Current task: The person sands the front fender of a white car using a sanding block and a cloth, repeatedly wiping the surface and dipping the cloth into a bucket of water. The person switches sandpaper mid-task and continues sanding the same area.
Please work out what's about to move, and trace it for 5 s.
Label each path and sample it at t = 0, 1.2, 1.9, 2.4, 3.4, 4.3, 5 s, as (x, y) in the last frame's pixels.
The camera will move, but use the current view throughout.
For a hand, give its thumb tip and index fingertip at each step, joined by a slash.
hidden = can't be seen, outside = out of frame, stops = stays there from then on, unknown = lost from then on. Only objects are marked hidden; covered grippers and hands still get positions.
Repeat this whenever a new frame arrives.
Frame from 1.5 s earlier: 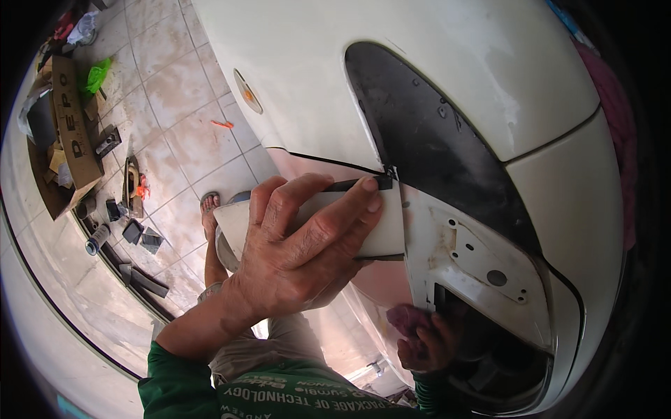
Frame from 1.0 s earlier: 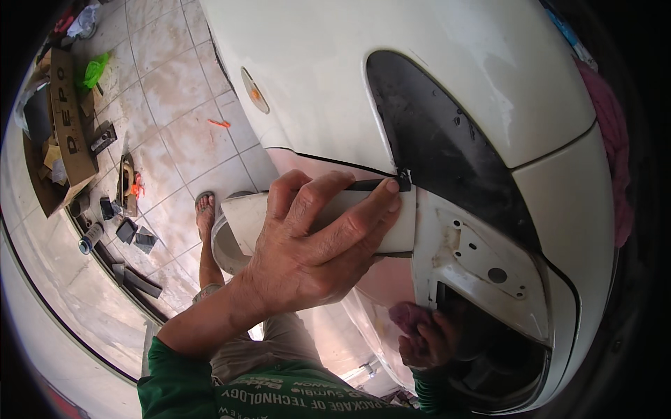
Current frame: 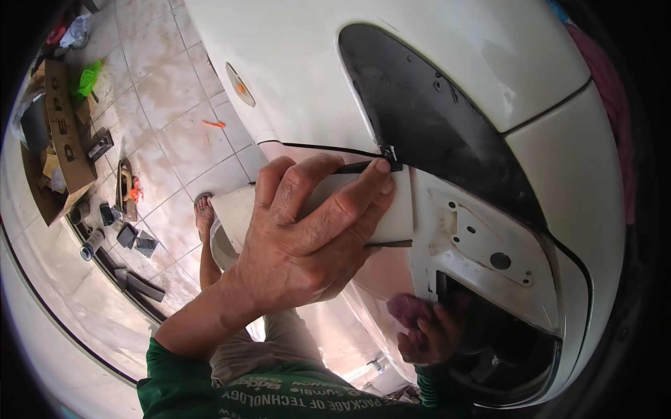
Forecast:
white sanding block with black sandpaper: (315, 209) (217, 294) (249, 242) (246, 301) (337, 231) (324, 198) (323, 206)
small pink-purple cloth: (410, 313) (223, 232) (244, 254) (255, 265) (560, 294) (555, 289) (554, 282)
left hand: (359, 251)/(385, 190) (209, 296)/(222, 249) (249, 227)/(245, 226) (253, 298)/(253, 281) (374, 255)/(388, 208) (364, 240)/(384, 179) (363, 245)/(384, 179)
right hand: (401, 335)/(421, 322) (230, 221)/(231, 209) (314, 310)/(317, 304) (271, 265)/(276, 253) (552, 311)/(564, 308) (562, 339)/(579, 301) (565, 303)/(580, 270)

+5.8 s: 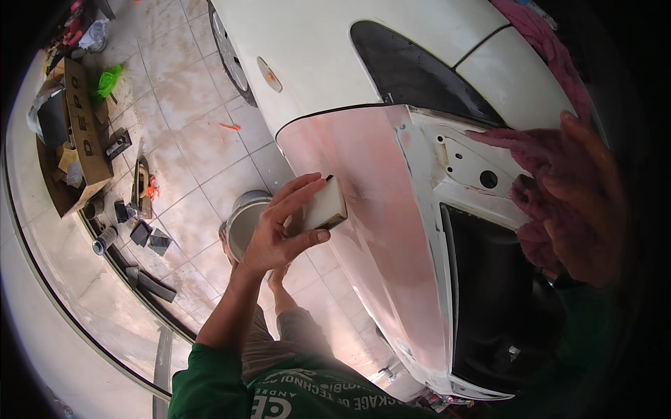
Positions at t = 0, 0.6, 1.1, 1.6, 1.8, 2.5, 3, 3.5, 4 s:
white sanding block with black sandpaper: (312, 207) (266, 253) (331, 194) (376, 168) (362, 162) (385, 153) (349, 149) (331, 153) (359, 150)
small pink-purple cloth: (537, 189) (381, 227) (406, 247) (413, 257) (409, 253) (421, 263) (417, 255) stops
left hand: (325, 233)/(320, 184) (258, 235)/(255, 206) (335, 164)/(310, 134) (387, 149)/(346, 121) (380, 145)/(342, 120) (398, 152)/(361, 113) (377, 147)/(339, 114) (352, 143)/(319, 119) (373, 150)/(339, 116)
right hand: (563, 209)/(558, 181) (396, 225)/(391, 220) (412, 264)/(410, 253) (408, 283)/(409, 269) (408, 284)/(410, 271) (417, 286)/(423, 283) (419, 283)/(431, 282) (422, 286)/(430, 283) (422, 284)/(426, 279)

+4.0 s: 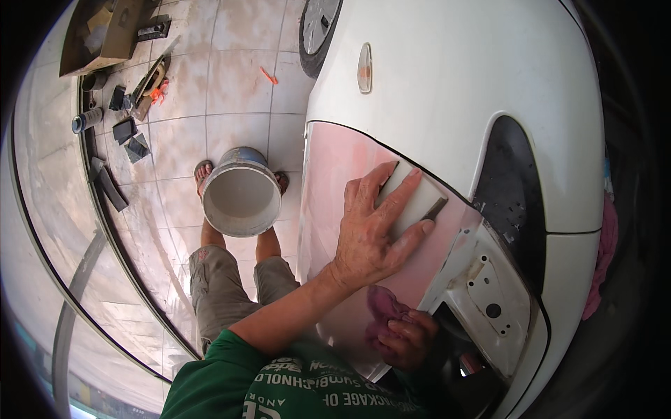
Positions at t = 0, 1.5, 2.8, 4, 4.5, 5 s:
white sanding block with black sandpaper: (405, 209) (428, 233) (371, 189) (199, 225) (169, 233) (167, 220)
small pink-purple cloth: (386, 316) (385, 322) (387, 315) (431, 181) (331, 205) (285, 297)
left hand: (416, 216)/(409, 166) (441, 235)/(436, 178) (394, 186)/(374, 145) (196, 202)/(203, 189) (160, 213)/(173, 206) (156, 198)/(172, 199)
right hand: (376, 341)/(384, 341) (373, 338)/(381, 339) (385, 336)/(391, 341) (433, 195)/(427, 194) (329, 209)/(328, 206) (278, 290)/(287, 283)

